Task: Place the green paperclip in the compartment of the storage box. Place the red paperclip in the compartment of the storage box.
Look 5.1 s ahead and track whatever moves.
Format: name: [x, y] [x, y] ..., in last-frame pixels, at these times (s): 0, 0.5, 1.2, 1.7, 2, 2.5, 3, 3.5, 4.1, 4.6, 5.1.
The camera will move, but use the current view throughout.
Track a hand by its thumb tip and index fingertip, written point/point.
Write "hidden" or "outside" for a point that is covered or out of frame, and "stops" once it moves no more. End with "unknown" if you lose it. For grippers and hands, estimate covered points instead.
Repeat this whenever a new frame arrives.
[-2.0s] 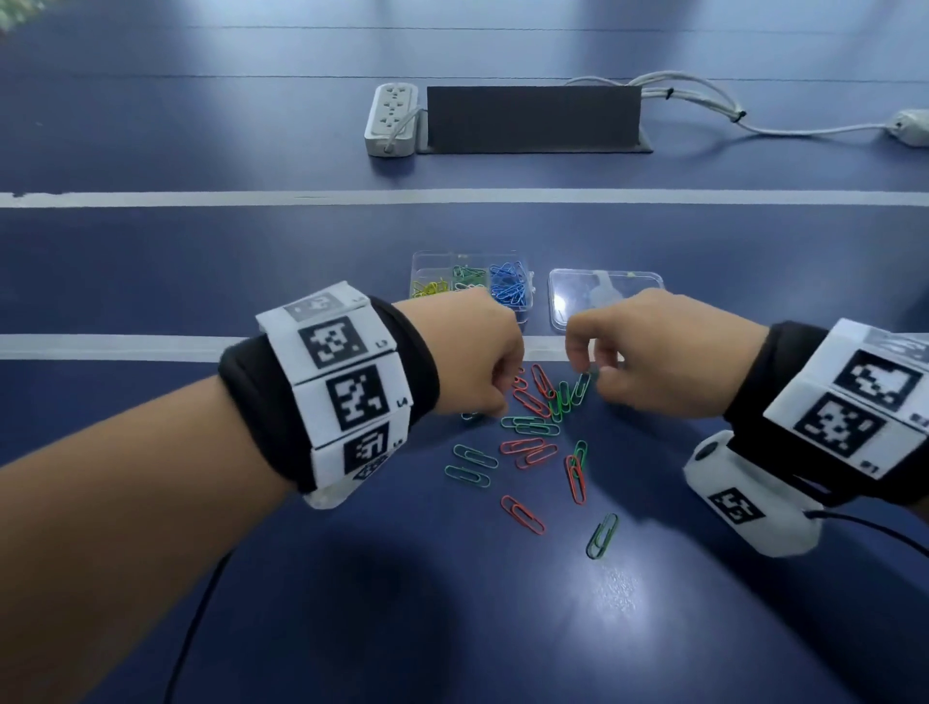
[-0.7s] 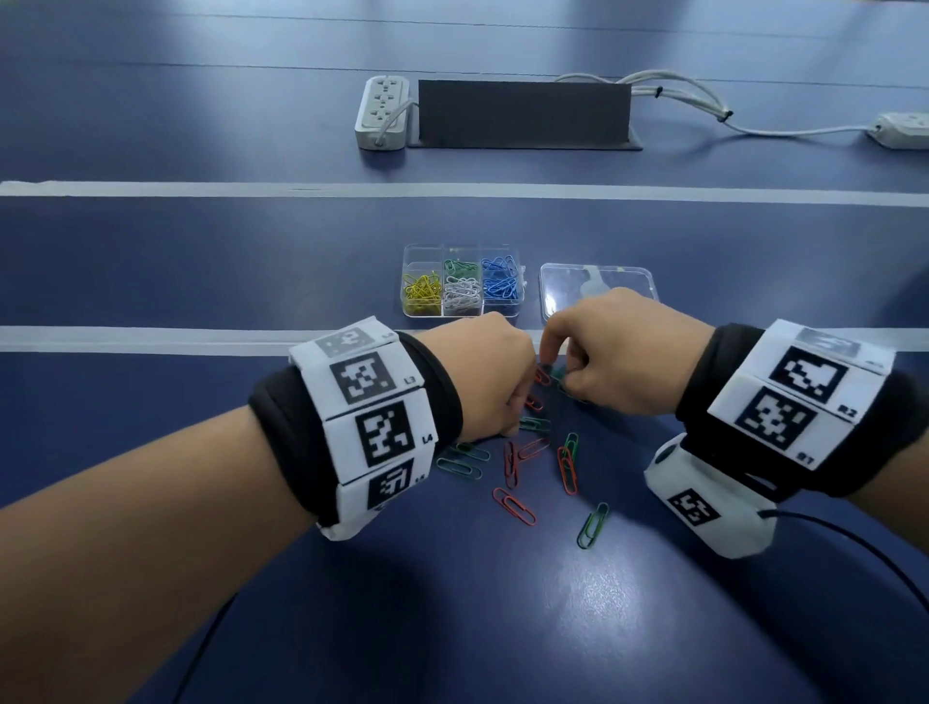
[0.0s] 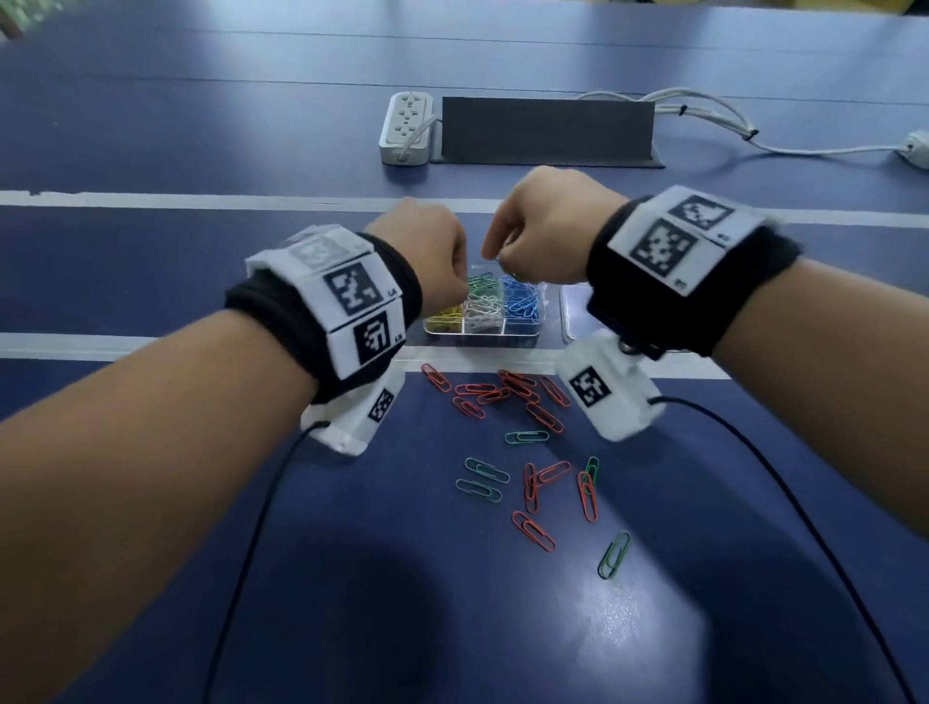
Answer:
left hand: [459, 275]/[465, 286] [467, 253]/[468, 254] [489, 255]/[530, 233] [478, 258]/[529, 236] [517, 331]/[527, 328] [490, 462]/[488, 466] [515, 474]/[500, 459] [487, 422]/[483, 435] [490, 261]/[486, 272] [494, 249]/[495, 260] [464, 335]/[453, 333]
right hand: [509, 247]/[478, 257] [489, 222]/[461, 232] [554, 240]/[522, 237] [562, 260]/[527, 260] [576, 382]/[549, 399] [609, 465]/[611, 473] [626, 571]/[602, 567] [571, 468]/[570, 480] [521, 427]/[521, 428] [530, 314]/[512, 318] [487, 250]/[488, 249]

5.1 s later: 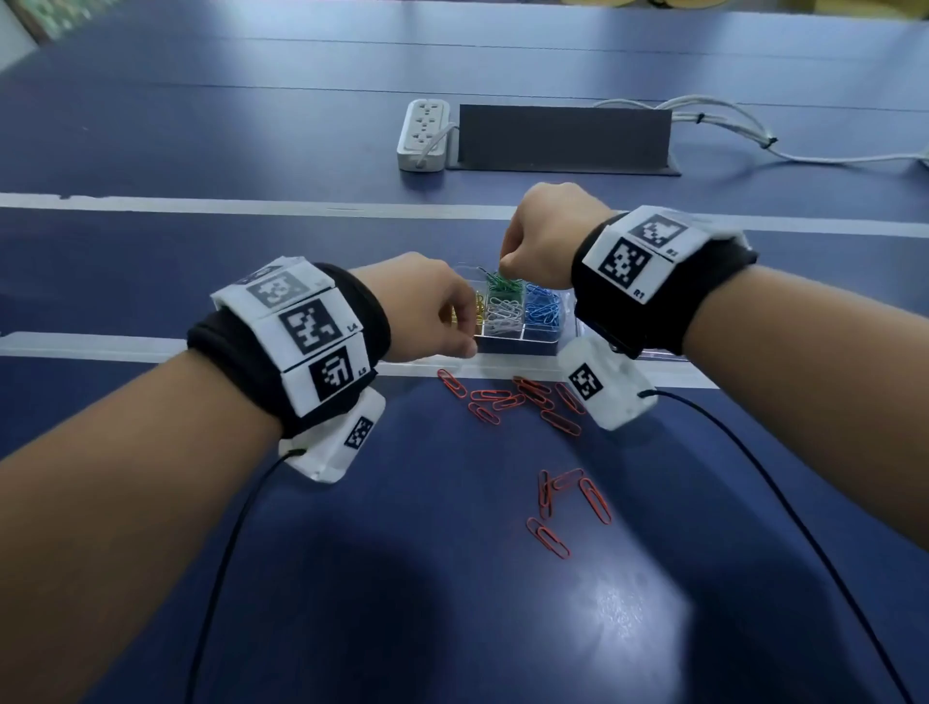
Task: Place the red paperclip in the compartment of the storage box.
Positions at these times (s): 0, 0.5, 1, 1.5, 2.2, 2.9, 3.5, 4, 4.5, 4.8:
red paperclip: hidden hidden hidden hidden [499, 394] [491, 403] [488, 376] [468, 384] stops
red paperclip: hidden hidden hidden hidden [542, 416] [542, 416] [547, 430] [573, 377] hidden hidden
left hand: [480, 341]/[469, 339] [454, 367]/[450, 346] [449, 379]/[461, 367] [446, 373]/[443, 378] [507, 402]/[494, 384] [501, 403]/[500, 389] [485, 374]/[488, 370] [462, 265]/[492, 275] [464, 250]/[492, 231] [439, 282]/[433, 259]
right hand: [503, 257]/[504, 257] [524, 261]/[476, 266] [501, 376]/[488, 372] [536, 358]/[502, 362] [562, 365]/[556, 380] [544, 390]/[532, 401] [550, 438]/[543, 413] [557, 397]/[527, 393] [496, 253]/[470, 248] [462, 262]/[444, 249]

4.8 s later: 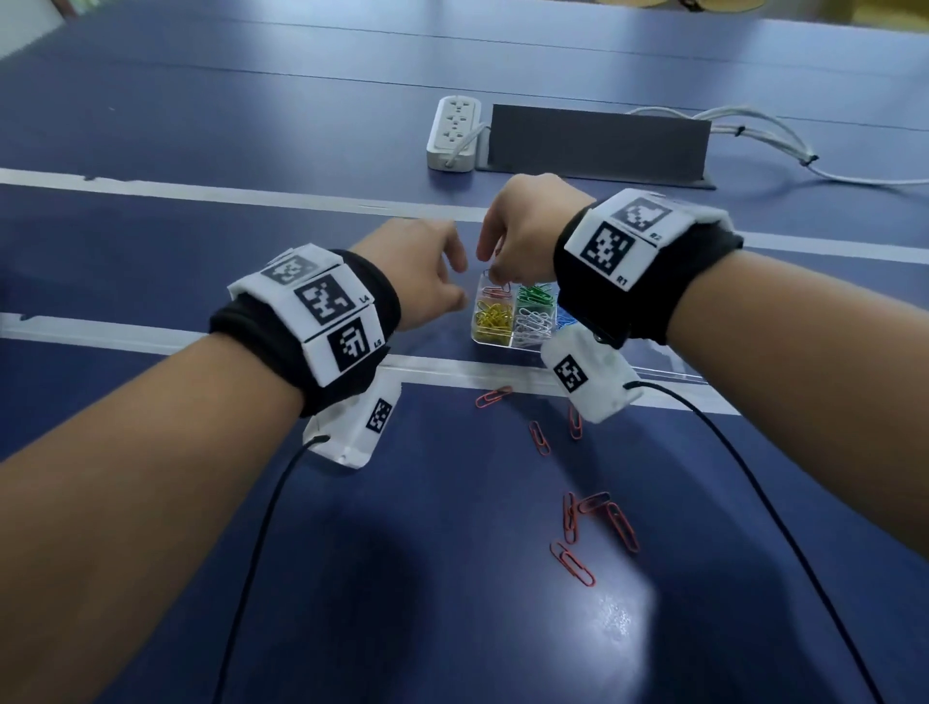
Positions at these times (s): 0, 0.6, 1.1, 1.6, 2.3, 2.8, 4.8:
left hand: [470, 291]/[465, 267] [511, 382]/[487, 376] [513, 395]/[506, 399] [541, 394]/[560, 404] [550, 445]/[559, 450] [554, 449]/[555, 488] [461, 254]/[486, 257]
right hand: [494, 272]/[476, 256] [547, 324]/[543, 338] [564, 410]/[549, 398] [603, 539]/[608, 507] [590, 507]/[563, 511] [600, 534]/[573, 540] [473, 245]/[468, 213]

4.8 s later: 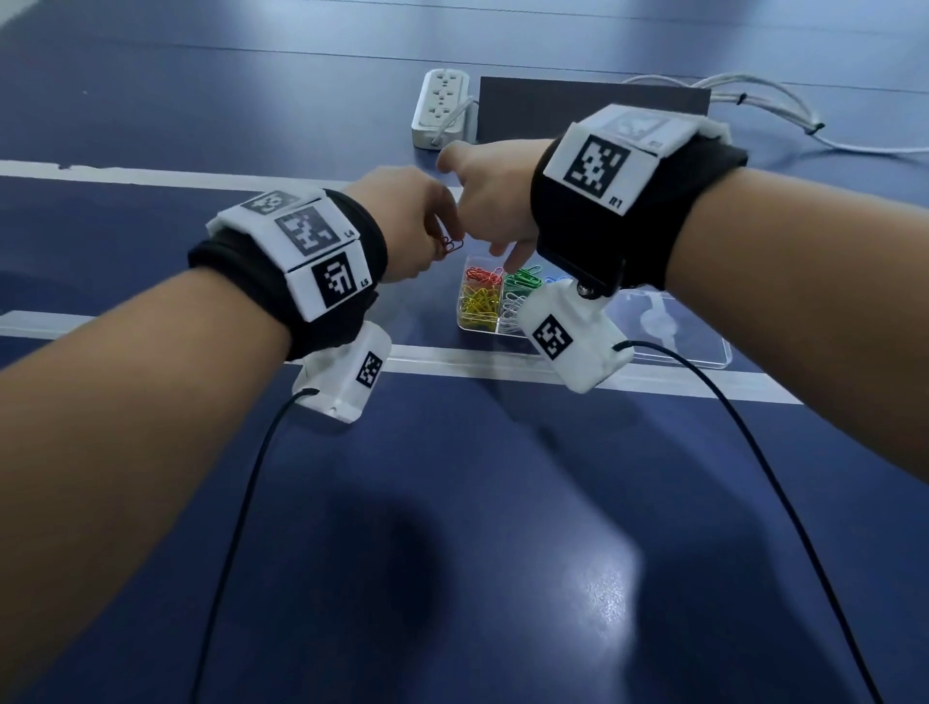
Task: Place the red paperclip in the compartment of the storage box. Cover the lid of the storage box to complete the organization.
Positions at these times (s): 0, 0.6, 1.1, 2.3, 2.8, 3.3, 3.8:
clear plastic lid: [660, 325] [660, 325] [660, 325] [523, 294] [525, 297] [528, 301] [529, 304]
left hand: [441, 237]/[467, 239] [492, 262]/[526, 234] [509, 306]/[496, 226] [476, 347]/[474, 264] [475, 345]/[474, 267] [478, 347]/[476, 266] [488, 340]/[483, 270]
right hand: [452, 227]/[449, 193] [578, 217]/[548, 195] [604, 318]/[605, 256] [519, 326]/[509, 258] [520, 330]/[515, 263] [529, 333]/[518, 265] [551, 358]/[524, 270]

